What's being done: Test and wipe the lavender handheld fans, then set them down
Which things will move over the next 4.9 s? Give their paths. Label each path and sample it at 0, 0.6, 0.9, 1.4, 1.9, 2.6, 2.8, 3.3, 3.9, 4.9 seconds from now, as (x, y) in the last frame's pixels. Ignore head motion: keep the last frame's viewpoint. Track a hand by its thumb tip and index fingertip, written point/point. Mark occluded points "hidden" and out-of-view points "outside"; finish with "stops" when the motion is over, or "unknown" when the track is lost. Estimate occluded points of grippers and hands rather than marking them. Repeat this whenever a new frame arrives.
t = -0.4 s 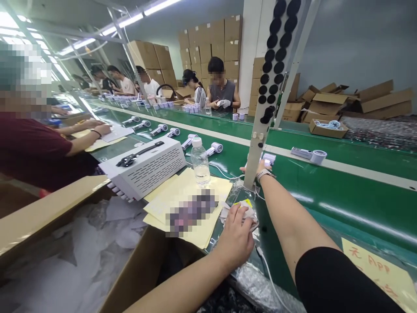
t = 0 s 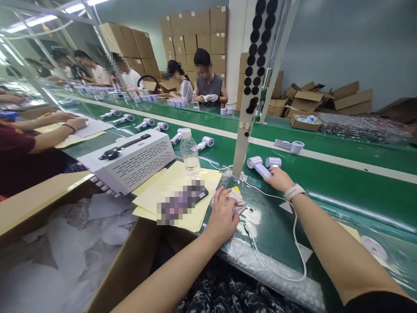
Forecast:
lavender handheld fan: (259, 167) (239, 219) (216, 229) (225, 212) (228, 215) (230, 220) (213, 211) (212, 232) (250, 274) (223, 208)
lavender handheld fan: (274, 165) (251, 204) (228, 210) (238, 192) (239, 193) (240, 197) (225, 194) (230, 217) (271, 276) (277, 206)
white wiping cloth: (235, 200) (246, 212) stops
white charging cable: (295, 228) (295, 228) (300, 228) (301, 241) (299, 244) (296, 239) (295, 236) (274, 269) (303, 226) (303, 226)
left hand: (232, 210)/(237, 206) (240, 211)/(249, 216) (216, 222)/(228, 230) (206, 206)/(235, 214) (210, 217)/(239, 219) (209, 223)/(242, 226) (192, 213)/(221, 212) (192, 214)/(222, 236) (240, 234)/(259, 288) (226, 224)/(230, 211)
right hand: (261, 173)/(265, 171) (252, 273)/(245, 242) (248, 227)/(254, 231) (248, 265)/(249, 271) (251, 259)/(251, 276) (255, 242)/(257, 263) (248, 244)/(248, 258) (250, 195)/(246, 199) (256, 256)/(239, 240) (267, 261)/(261, 220)

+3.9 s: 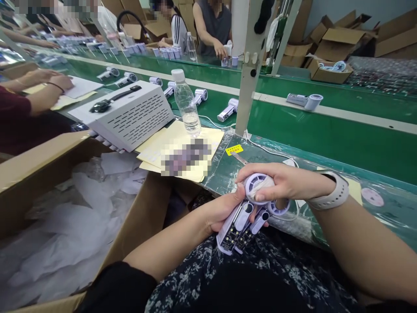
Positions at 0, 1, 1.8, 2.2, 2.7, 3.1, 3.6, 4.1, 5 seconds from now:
lavender handheld fan: (244, 209) (222, 158) (241, 172) (235, 170) (237, 174) (239, 177) (249, 183) (259, 182) (261, 184)
lavender handheld fan: (264, 217) (283, 164) (287, 175) (282, 178) (283, 179) (287, 179) (281, 183) (292, 188) (292, 188)
left hand: (237, 179)/(252, 220) (222, 168)/(228, 160) (254, 191)/(249, 170) (245, 178)/(242, 171) (248, 184)/(246, 171) (250, 187)/(249, 175) (246, 177)/(243, 178) (257, 185)/(253, 170) (262, 193)/(259, 172)
right hand: (251, 195)/(236, 183) (261, 199)/(259, 167) (278, 190)/(271, 179) (277, 185)/(267, 181) (278, 184)/(268, 184) (282, 186)/(271, 183) (289, 173)/(269, 180) (300, 176)/(282, 179) (301, 181)/(286, 168)

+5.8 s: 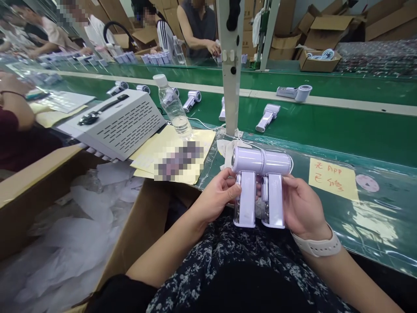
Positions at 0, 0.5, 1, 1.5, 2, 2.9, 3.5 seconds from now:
lavender handheld fan: (247, 183) (239, 210) (203, 206) (232, 178) (236, 179) (249, 178) (261, 175)
lavender handheld fan: (274, 184) (288, 222) (271, 184) (265, 169) (266, 176) stops
left hand: (248, 185)/(247, 176) (238, 204)/(248, 194) (196, 149)/(192, 136) (240, 160)/(224, 142) (251, 162)/(233, 143) (252, 197)/(243, 156) (165, 150)/(169, 150)
right hand: (279, 175)/(266, 162) (275, 233)/(299, 180) unknown

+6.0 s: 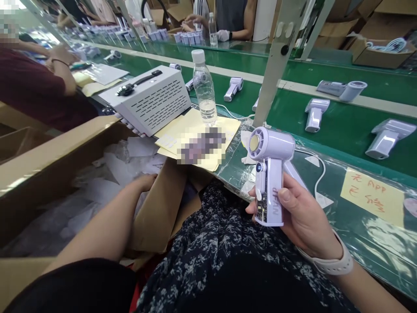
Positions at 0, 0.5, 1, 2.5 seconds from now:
lavender handheld fan: (270, 174) (287, 173) (290, 176) hidden
right hand: (276, 186)/(263, 174) (292, 184)/(275, 174) (298, 186)/(279, 177) unknown

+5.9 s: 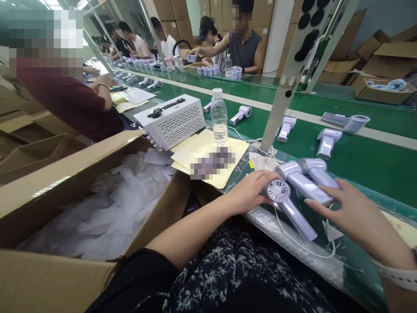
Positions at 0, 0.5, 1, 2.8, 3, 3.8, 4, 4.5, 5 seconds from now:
lavender handheld fan: (289, 207) (311, 208) (329, 205) (305, 204) (305, 208) (295, 193) (259, 184) (273, 189) (265, 204)
lavender handheld fan: (321, 175) (309, 178) stops
lavender handheld fan: (301, 181) (285, 184) stops
bubble wrap pouch: hidden hidden hidden (180, 172) (199, 180) (263, 209) (238, 198) (198, 171) (228, 180)
left hand: (274, 200)/(284, 179) (243, 159)/(245, 158) (278, 185)/(273, 186) (160, 140)/(182, 156) unknown
right hand: (308, 193)/(316, 186) (318, 204)/(293, 209) (339, 209)/(320, 201) (296, 228)/(290, 204) (297, 227)/(290, 206) (283, 216)/(283, 189) (258, 204)/(261, 178) (269, 212)/(277, 180) (279, 226)/(274, 198)

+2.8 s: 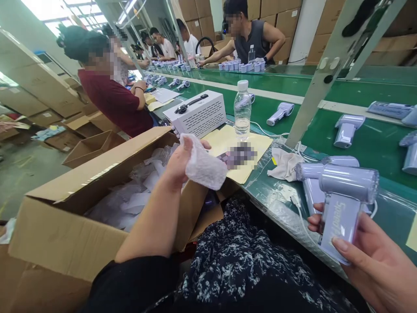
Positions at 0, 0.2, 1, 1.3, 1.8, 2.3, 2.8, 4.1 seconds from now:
lavender handheld fan: (344, 207) (344, 211) (331, 193) (285, 181) (302, 188) (291, 203) (306, 214) hidden
lavender handheld fan: (410, 150) (410, 150) (410, 150) (410, 150) (410, 150) (410, 150) (410, 150) outside
lavender handheld fan: (347, 129) (347, 129) (347, 129) (347, 129) (347, 129) (347, 129) (347, 129) outside
bubble wrap pouch: (205, 163) (223, 173) (288, 208) (260, 193) (223, 163) (250, 175) (271, 173) hidden
right hand: (332, 231)/(323, 205) (334, 231)/(324, 207) (315, 216)/(315, 188) (283, 202)/(287, 175) (297, 211)/(307, 178) (308, 227)/(303, 197) (290, 210)/(283, 211) (416, 150)/outside

